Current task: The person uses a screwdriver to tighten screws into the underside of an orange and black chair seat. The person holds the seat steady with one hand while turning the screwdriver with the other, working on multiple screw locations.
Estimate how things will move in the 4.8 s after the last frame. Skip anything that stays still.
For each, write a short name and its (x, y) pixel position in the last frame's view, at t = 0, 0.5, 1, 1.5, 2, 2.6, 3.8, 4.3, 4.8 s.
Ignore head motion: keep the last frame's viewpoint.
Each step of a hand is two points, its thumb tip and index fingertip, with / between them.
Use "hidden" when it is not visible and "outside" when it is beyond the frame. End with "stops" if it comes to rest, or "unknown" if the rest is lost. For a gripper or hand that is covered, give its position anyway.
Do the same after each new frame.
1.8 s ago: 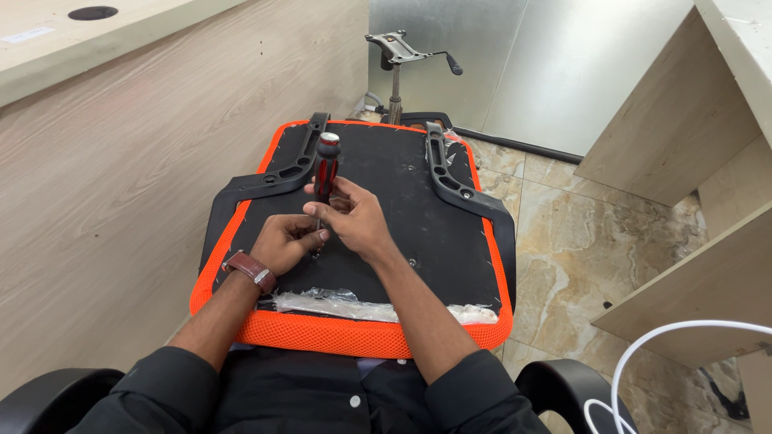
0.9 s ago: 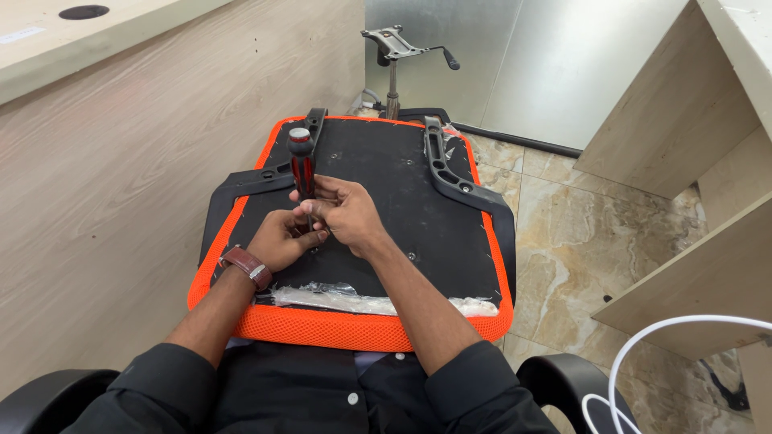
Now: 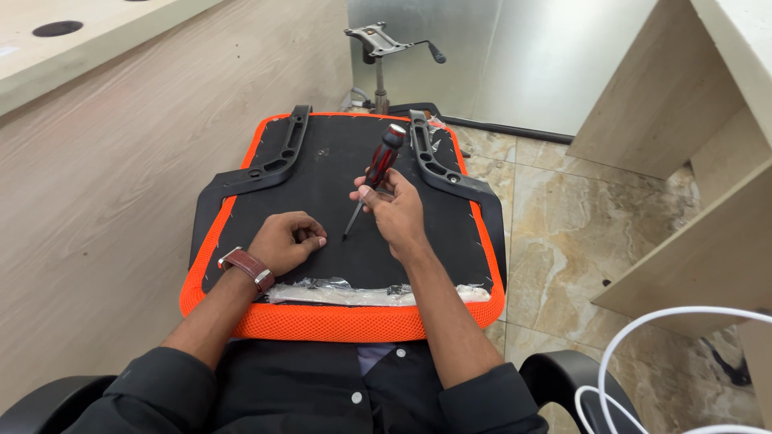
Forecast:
red and black screwdriver: (376, 172) (314, 169) (312, 165) (333, 168) (409, 166) (400, 177) (396, 168) (426, 174) (417, 176)
orange and black chair seat: (349, 221) (308, 223) (304, 222) (300, 225) (297, 218) (300, 219) (309, 219) (324, 221) (315, 227)
left hand: (321, 241)/(323, 237) (283, 254)/(284, 250) (281, 252)/(280, 247) (282, 257)/(292, 249) (355, 246)/(356, 242) (362, 238)/(370, 234) (372, 240)/(373, 232) (400, 251)/(396, 243) (382, 251)/(376, 247)
right hand: (363, 190)/(364, 174) (303, 190)/(304, 178) (299, 186)/(304, 167) (329, 187)/(330, 164) (388, 193)/(399, 172) (384, 199)/(392, 175) (377, 184)/(389, 161) (408, 193)/(418, 176) (398, 197)/(407, 181)

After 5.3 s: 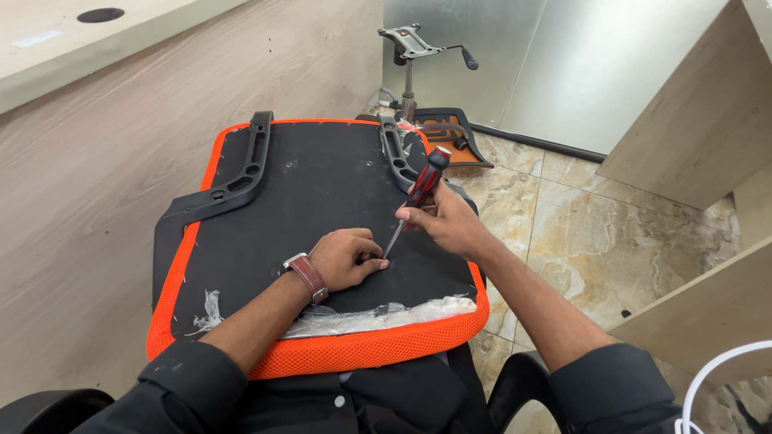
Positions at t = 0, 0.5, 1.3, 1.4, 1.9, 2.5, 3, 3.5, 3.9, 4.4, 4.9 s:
red and black screwdriver: (421, 189) (413, 181) (410, 179) (407, 176) (402, 174) (399, 173) (407, 179) stops
left hand: (386, 266)/(379, 262) (377, 255)/(371, 250) (382, 248)/(384, 240) (383, 247)/(383, 238) (387, 249)/(381, 237) (387, 251)/(383, 242) (385, 248)/(381, 241) (382, 246)/(379, 236) stops
right hand: (401, 212)/(413, 197) (394, 202)/(405, 186) (389, 198)/(403, 180) (384, 196)/(396, 179) (390, 199)/(391, 171) (385, 194)/(393, 168) (387, 199)/(399, 178) (382, 208)/(387, 187) (387, 203)/(394, 181) (387, 204)/(395, 183) (385, 209)/(391, 187)

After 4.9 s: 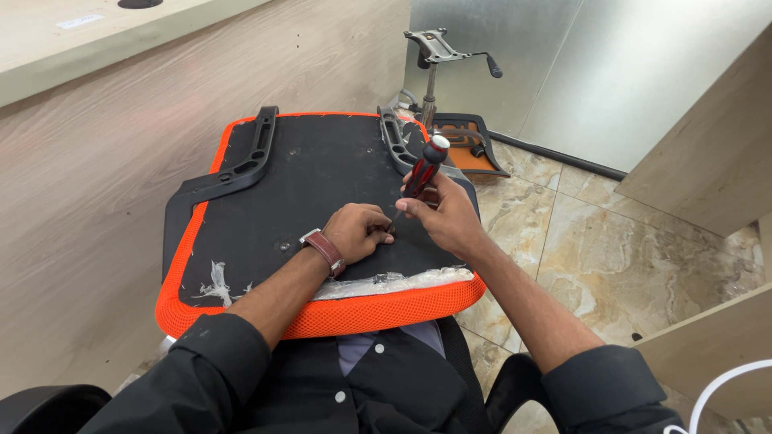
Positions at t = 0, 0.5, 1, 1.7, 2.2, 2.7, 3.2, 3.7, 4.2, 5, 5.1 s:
right hand: (398, 206)/(407, 184) (400, 205)/(408, 184) (400, 206)/(401, 189) (383, 160)/(391, 182) (368, 196)/(384, 195) (390, 205)/(393, 178) (388, 203)/(399, 184) (397, 200)/(406, 184) (397, 198)/(411, 198) (397, 195)/(415, 194) (396, 195)/(415, 193)

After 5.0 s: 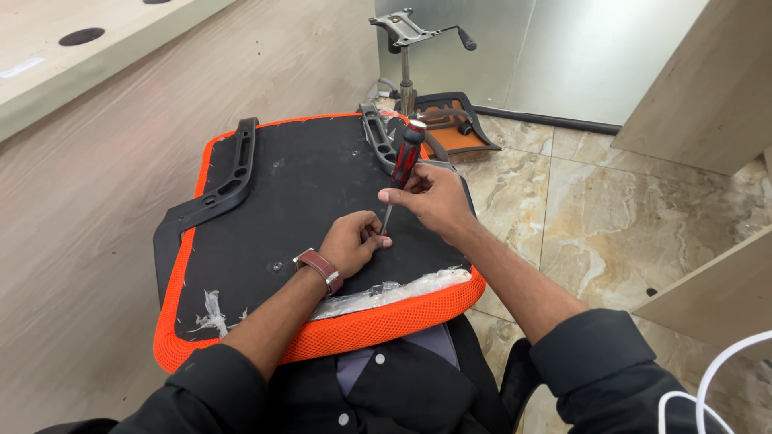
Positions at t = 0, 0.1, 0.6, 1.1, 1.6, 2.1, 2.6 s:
right hand: (381, 196)/(401, 192) (380, 196)/(400, 191) (377, 203)/(392, 190) (387, 208)/(381, 183) (383, 214)/(388, 192) (397, 212)/(383, 174) (393, 210)/(389, 173)

